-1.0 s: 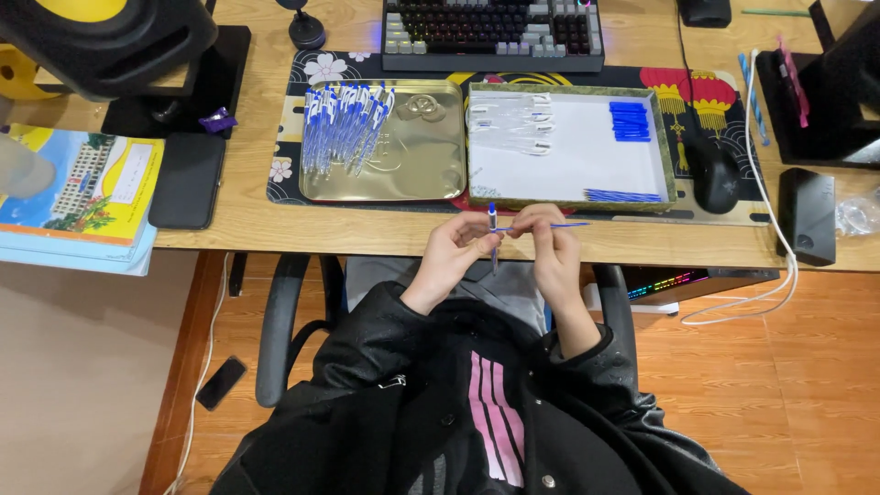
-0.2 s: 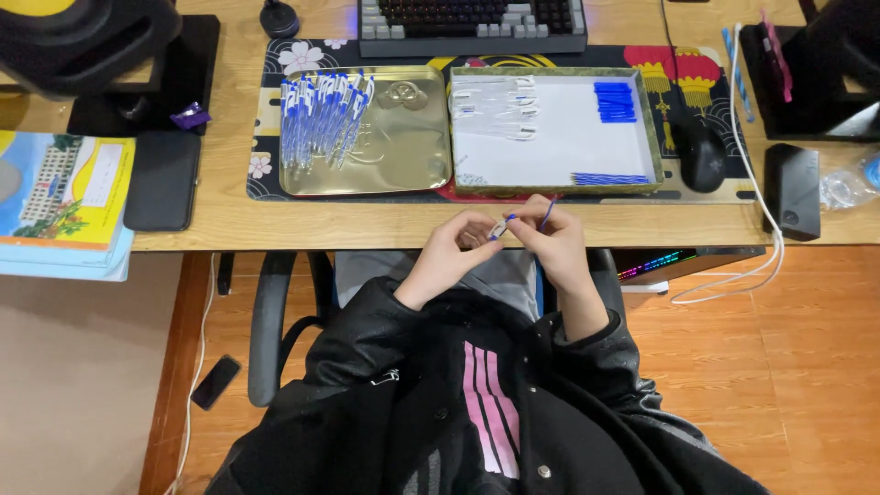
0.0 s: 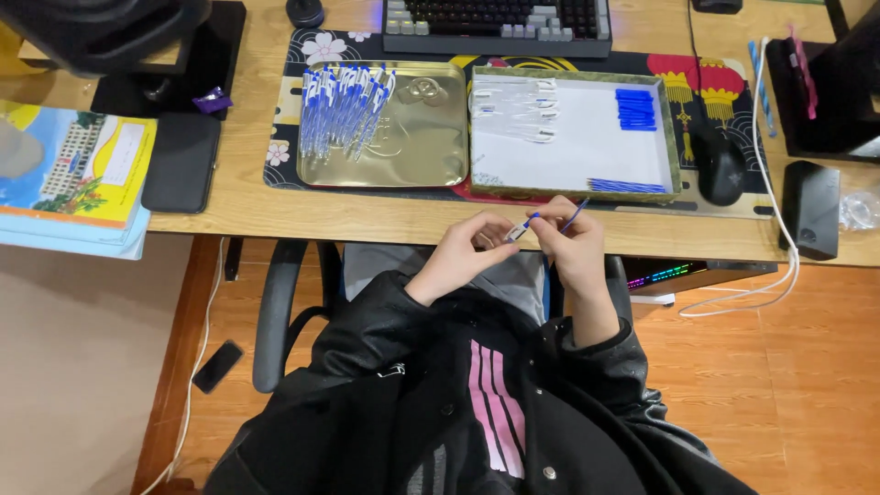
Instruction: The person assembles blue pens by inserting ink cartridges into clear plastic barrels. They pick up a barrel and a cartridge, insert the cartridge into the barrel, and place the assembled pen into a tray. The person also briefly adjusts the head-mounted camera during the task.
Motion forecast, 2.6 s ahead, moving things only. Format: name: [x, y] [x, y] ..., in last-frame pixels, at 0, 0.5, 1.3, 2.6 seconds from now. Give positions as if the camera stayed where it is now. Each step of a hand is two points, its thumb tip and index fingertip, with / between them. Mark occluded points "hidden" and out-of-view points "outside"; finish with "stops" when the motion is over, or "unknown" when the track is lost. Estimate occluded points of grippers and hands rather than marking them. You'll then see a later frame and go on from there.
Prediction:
clear pen barrel: [513, 235] [515, 238] [471, 210] [512, 170]
blue ink cartridge: [571, 217] [587, 222] hidden [572, 184]
blue pen cap piece: [532, 217] [539, 218] [638, 110] hidden
left hand: [515, 249]/[513, 226] [516, 243]/[521, 227] [473, 197]/[482, 189] [477, 195]/[478, 188]
right hand: [531, 219]/[531, 211] [546, 212]/[542, 205] [634, 110]/[640, 105] [529, 171]/[502, 172]

